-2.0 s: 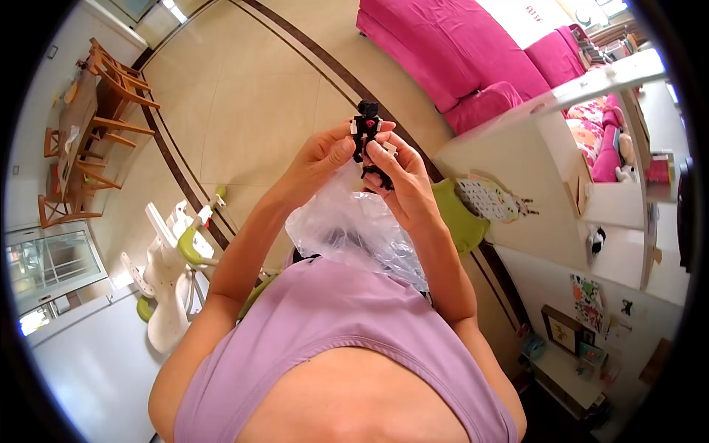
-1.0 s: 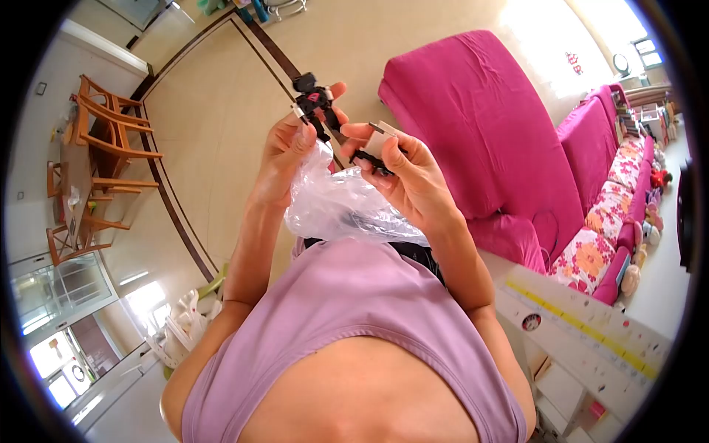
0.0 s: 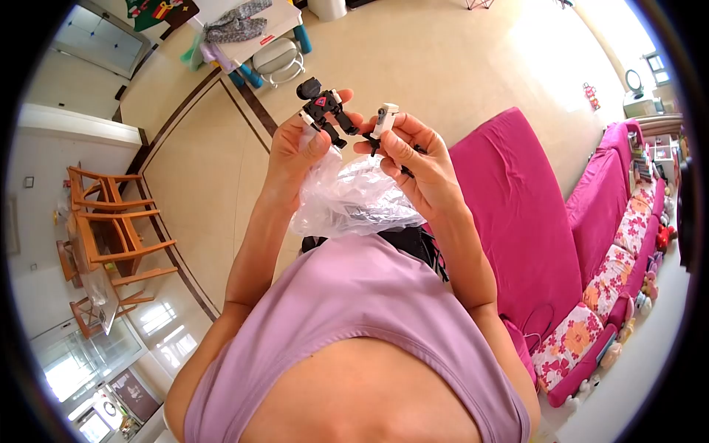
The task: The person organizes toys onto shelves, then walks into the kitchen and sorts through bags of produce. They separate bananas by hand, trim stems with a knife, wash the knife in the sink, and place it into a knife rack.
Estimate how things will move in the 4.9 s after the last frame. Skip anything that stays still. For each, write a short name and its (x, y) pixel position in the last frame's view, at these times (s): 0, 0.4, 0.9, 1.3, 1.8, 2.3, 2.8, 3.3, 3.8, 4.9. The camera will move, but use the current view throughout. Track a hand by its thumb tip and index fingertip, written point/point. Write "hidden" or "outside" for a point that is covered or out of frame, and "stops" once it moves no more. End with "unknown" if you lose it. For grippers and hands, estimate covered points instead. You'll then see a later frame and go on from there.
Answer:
black toy robot figure: (323, 110) outside outside outside outside outside outside (613, 34) (627, 57) (646, 147)
white block toy figure with black base: (383, 124) (391, 8) outside outside outside outside outside hidden hidden hidden
small black and white toy piece: (412, 164) (424, 34) outside outside outside outside (583, 6) hidden hidden hidden
clear plastic bag: (349, 197) (371, 48) outside outside outside outside outside (603, 27) (616, 47) (644, 147)
left hand: (324, 133)/(340, 96) (360, 2)/outside outside outside outside outside outside/(577, 0) (612, 33)/(614, 33) (628, 52)/(631, 52) (627, 68)/(626, 69)
right hand: (391, 131)/(376, 123) (398, 11)/(390, 10) outside outside outside outside (587, 9)/(585, 7) (618, 40)/(614, 38) (630, 59)/(629, 59) (649, 151)/(648, 149)

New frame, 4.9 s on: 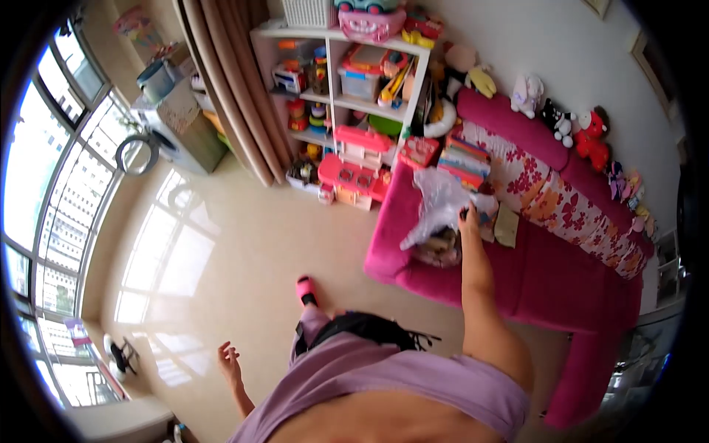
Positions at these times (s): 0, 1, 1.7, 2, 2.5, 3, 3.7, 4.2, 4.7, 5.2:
black toy robot figure: (464, 214) (379, 78) (385, 74) (385, 73) (381, 71) (380, 71) (380, 66) (361, 69) hidden hidden
clear plastic bag: (440, 205) (425, 94) stops
toy storage box with red lid and blue latch: (362, 73) (362, 76) (360, 76) (360, 75) (363, 86) (360, 89) (361, 69) (355, 69) (361, 72) (363, 78)
left hand: (230, 347)/(228, 342) (351, 78)/(348, 85) (358, 72)/(346, 83) (361, 78)/(344, 81) (354, 79)/(347, 84) (353, 93)/(340, 84) (358, 62)/(367, 58) (359, 62)/(365, 53) (360, 67)/(364, 62) (354, 79)/(362, 70)
right hand: (471, 199)/(469, 205) (379, 67)/(382, 68) (387, 63)/(388, 65) (387, 62)/(387, 64) (384, 60)/(385, 62) (382, 60)/(383, 62) (376, 55)/(378, 59) (363, 57)/(365, 58) (385, 77)/(386, 77) (368, 80)/(380, 79)

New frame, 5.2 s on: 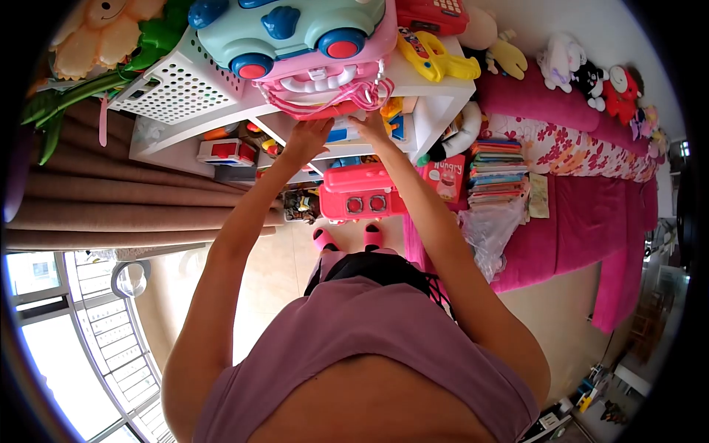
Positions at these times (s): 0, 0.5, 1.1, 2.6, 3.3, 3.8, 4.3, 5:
clear plastic bag: (491, 230) (491, 230) (491, 230) (491, 230) (491, 230) (502, 237) (471, 407) outside
left hand: (326, 139)/(332, 121) (315, 129)/(324, 118) (319, 126)/(331, 106) (308, 288)/(312, 286) (307, 296)/(311, 294) (325, 269)/(328, 268) (441, 303)/(456, 282) outside/(404, 442)
right hand: (344, 118)/(358, 103) (330, 126)/(357, 117) (332, 130)/(359, 113) (382, 162)/(376, 164) (380, 160)/(384, 152) (483, 250)/(495, 247) (388, 338)/(418, 330) outside

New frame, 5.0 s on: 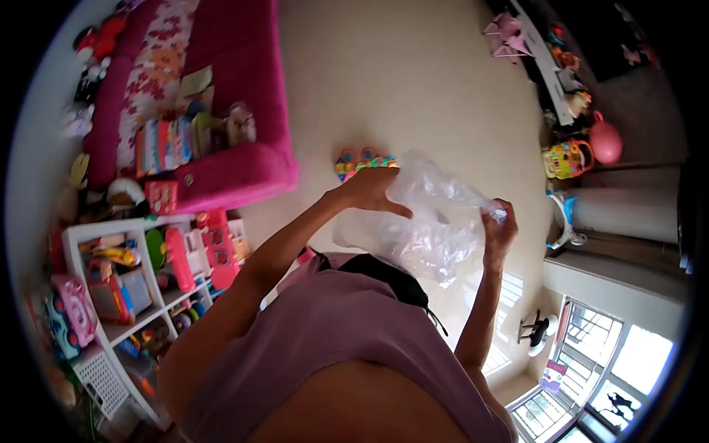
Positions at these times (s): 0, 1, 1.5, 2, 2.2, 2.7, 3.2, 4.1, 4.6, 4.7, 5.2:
clear plastic bag: (434, 219) (543, 58) outside outside outside outside outside outside outside outside outside
left hand: (402, 227)/(391, 187) (503, 67)/(509, 62) (523, 6)/(519, 6) outside outside outside outside outside outside outside outside
right hand: (461, 213)/(475, 197) (562, 49)/(562, 50) outside outside outside outside outside outside outside outside outside

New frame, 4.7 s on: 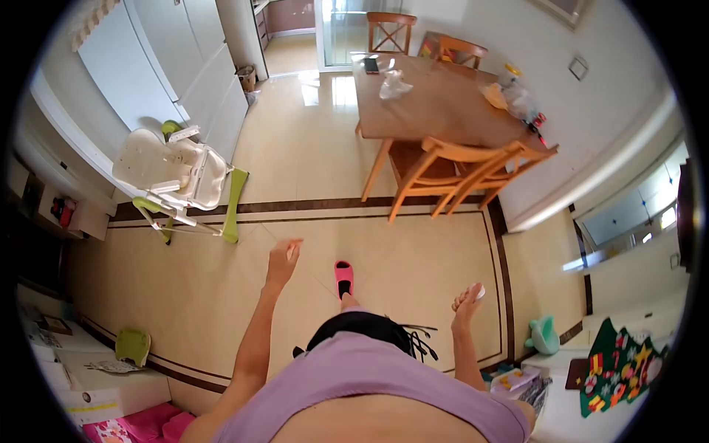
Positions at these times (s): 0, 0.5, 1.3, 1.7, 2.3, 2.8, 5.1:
clear plastic bag: (479, 292) (332, 66) (325, 16) (292, 3) outside outside hidden
left hand: (296, 242)/(299, 238) (239, 282)/(241, 286) (263, 67)/(262, 69) (246, 78)/(247, 81) outside outside outside
right hand: (477, 279)/(466, 289) (329, 62)/(329, 74) (324, 14)/(323, 20) (290, 2)/(291, 5) outside outside outside

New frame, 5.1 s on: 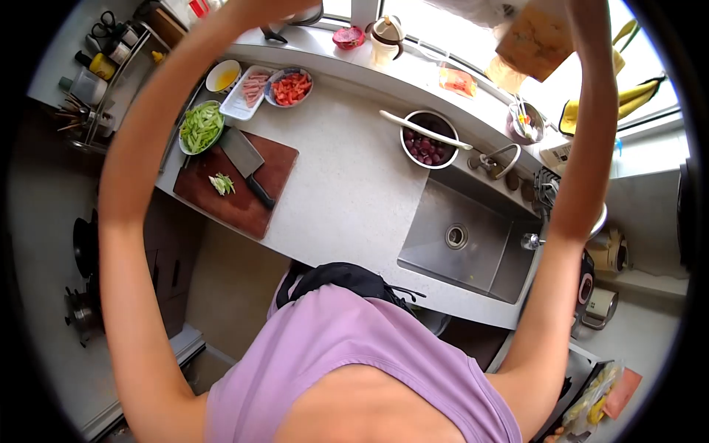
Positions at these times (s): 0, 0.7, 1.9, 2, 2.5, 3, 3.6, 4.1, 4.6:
left hand: outside (263, 308)/(267, 311) (272, 253)/(274, 257) (282, 254)/(283, 256) (290, 254)/(291, 255) (307, 261)/(310, 262) (281, 304)/(298, 286) (286, 370)/(306, 357) (325, 391)/(332, 385)
right hand: outside (404, 257)/(397, 257) (377, 334)/(371, 342) (376, 334)/(370, 342) (369, 336)/(362, 344) (418, 308)/(409, 308) (328, 315)/(318, 313) (298, 387)/(296, 376) (333, 425)/(331, 421)

